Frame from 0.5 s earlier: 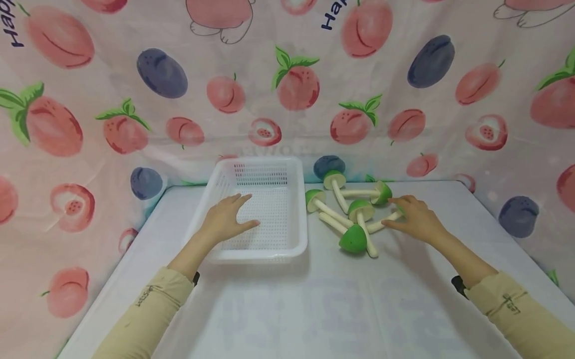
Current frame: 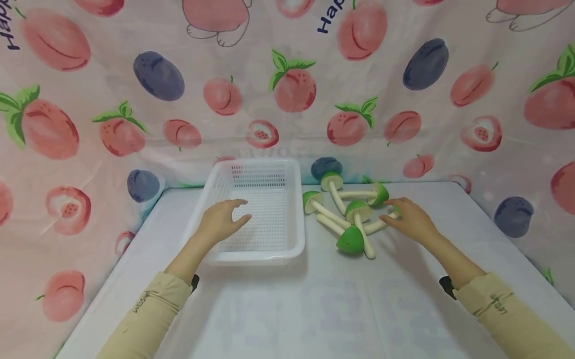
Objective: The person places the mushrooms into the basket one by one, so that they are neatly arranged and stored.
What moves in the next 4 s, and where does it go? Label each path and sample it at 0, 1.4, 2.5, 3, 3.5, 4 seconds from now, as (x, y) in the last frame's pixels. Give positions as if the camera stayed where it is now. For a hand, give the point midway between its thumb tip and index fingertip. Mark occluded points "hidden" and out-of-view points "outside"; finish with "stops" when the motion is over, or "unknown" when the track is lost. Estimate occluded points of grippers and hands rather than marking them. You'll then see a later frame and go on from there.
green-capped toy mushroom: (358, 221) (358, 221) (357, 218) (359, 213) (351, 200) (336, 187)
left hand: (251, 210) (219, 211) (219, 220) stops
right hand: (383, 211) (361, 218) (360, 227) (364, 220) (358, 208) (344, 192)

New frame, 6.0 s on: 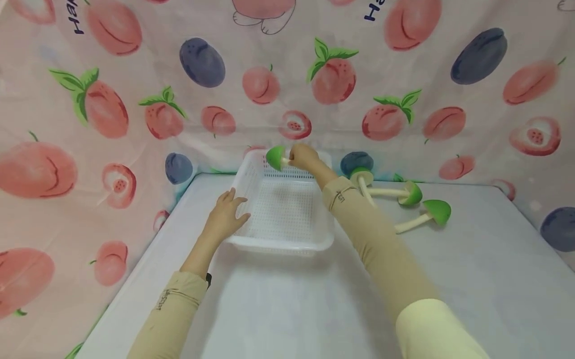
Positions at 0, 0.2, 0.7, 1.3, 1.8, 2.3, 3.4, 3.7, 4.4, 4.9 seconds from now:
green-capped toy mushroom: (283, 160) (275, 160) (272, 161) (278, 178) (278, 180) (278, 187) (274, 181) (274, 180) (279, 181) (279, 181)
right hand: (290, 165) (281, 166) (279, 168) (285, 182) (286, 183) (287, 186) (283, 180) (282, 178) (280, 162) (284, 149)

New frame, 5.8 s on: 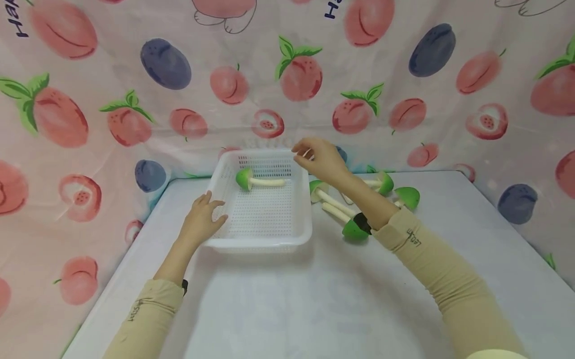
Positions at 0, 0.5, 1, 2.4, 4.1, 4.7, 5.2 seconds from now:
green-capped toy mushroom: (349, 223) (349, 223) (349, 223) (349, 223) (356, 221) (362, 207) (356, 194)
right hand: (295, 156) (326, 167) (350, 191) (356, 219) (362, 219) (369, 204) (363, 192)

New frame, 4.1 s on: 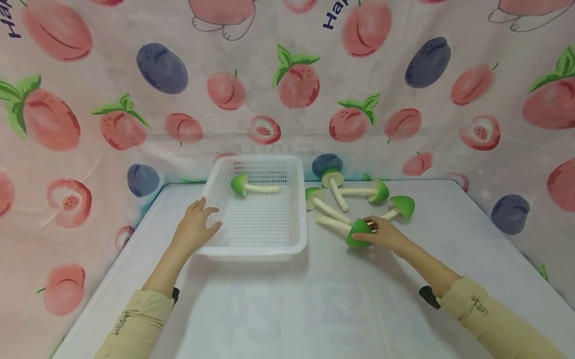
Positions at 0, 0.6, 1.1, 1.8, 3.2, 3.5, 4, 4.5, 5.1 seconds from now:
green-capped toy mushroom: (351, 230) (357, 216) (351, 203) (328, 197) (273, 200) (270, 196) (268, 189) stops
right hand: (358, 228) (364, 213) (359, 201) (334, 195) (279, 195) (276, 192) (275, 186) stops

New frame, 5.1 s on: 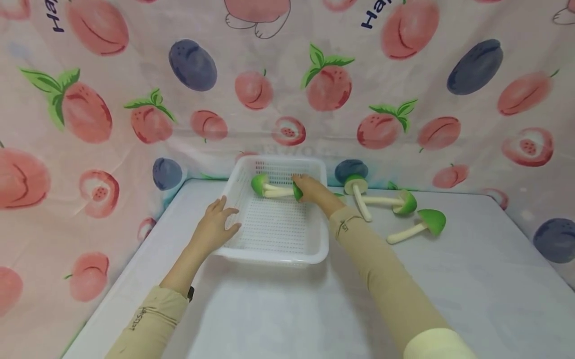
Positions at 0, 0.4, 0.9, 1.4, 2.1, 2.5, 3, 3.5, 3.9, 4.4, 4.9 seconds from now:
right hand: (297, 190) (299, 188) (300, 188) (298, 189) (292, 189) (291, 191) (292, 194) (301, 193) (315, 192) (335, 197) (345, 204)

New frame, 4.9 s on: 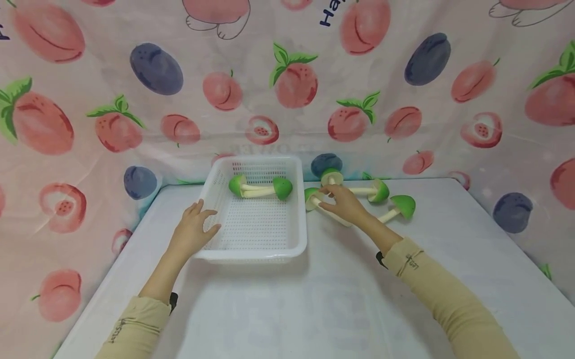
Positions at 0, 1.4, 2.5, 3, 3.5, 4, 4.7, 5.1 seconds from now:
green-capped toy mushroom: (320, 203) (319, 204) (321, 203) (321, 198) (322, 188) (320, 178) (305, 175) (295, 172)
right hand: (320, 197) (326, 207) (327, 208) (327, 204) (329, 195) (327, 187) (314, 184) (306, 178)

